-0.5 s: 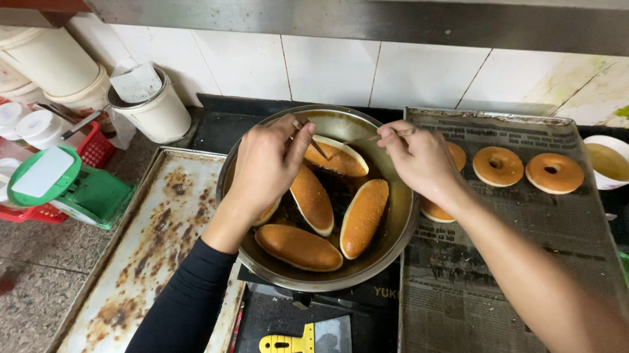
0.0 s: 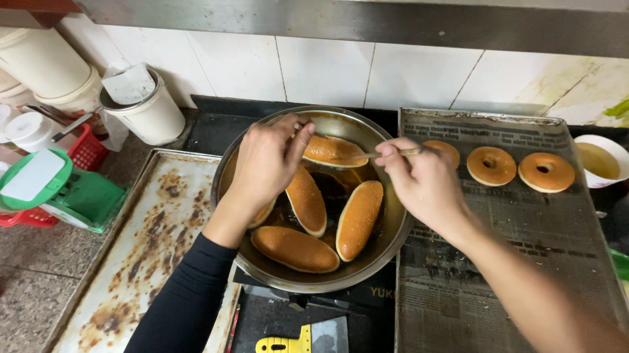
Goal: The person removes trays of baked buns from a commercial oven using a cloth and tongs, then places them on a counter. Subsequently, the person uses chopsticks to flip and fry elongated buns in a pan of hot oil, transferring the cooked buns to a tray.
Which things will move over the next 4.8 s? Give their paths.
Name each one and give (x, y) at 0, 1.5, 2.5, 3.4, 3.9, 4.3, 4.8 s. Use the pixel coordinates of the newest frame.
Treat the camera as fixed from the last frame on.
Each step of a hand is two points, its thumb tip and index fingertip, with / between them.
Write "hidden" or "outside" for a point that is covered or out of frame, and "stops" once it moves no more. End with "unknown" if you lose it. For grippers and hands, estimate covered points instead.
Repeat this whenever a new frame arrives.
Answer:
dark wooden chopstick: (299, 127) (301, 117) hidden (336, 115) (327, 129) (321, 125) (309, 123)
left hand: (313, 126)/(304, 129) (294, 78)/(283, 92) (345, 96)/(331, 107) (345, 114)/(332, 118) (335, 107)/(322, 115) (329, 102)/(315, 113) (319, 103)/(307, 110)

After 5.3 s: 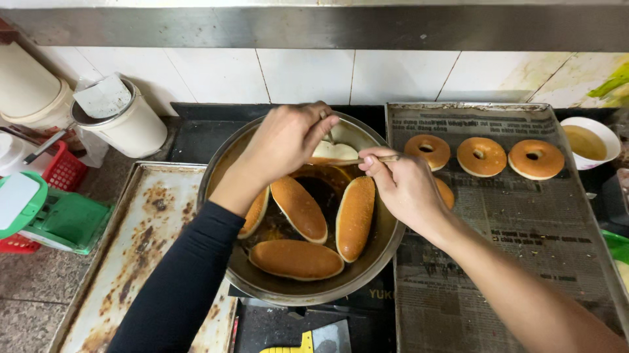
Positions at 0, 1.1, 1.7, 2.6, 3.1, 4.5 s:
dark wooden chopstick: (328, 132) (302, 129) (231, 133) (312, 218) (507, 338) hidden
light wooden chopstick: (360, 161) (362, 160) (408, 148) (460, 257) (526, 330) hidden
elongated fried bun: (326, 153) (313, 158) (309, 163) (309, 163) (309, 163) hidden
left hand: (336, 118)/(327, 123) (305, 119)/(294, 120) (200, 186)/(201, 169) (329, 322)/(327, 295) outside unknown
right hand: (368, 160)/(364, 163) (372, 164)/(369, 156) (432, 157)/(422, 142) (489, 313)/(477, 284) outside unknown

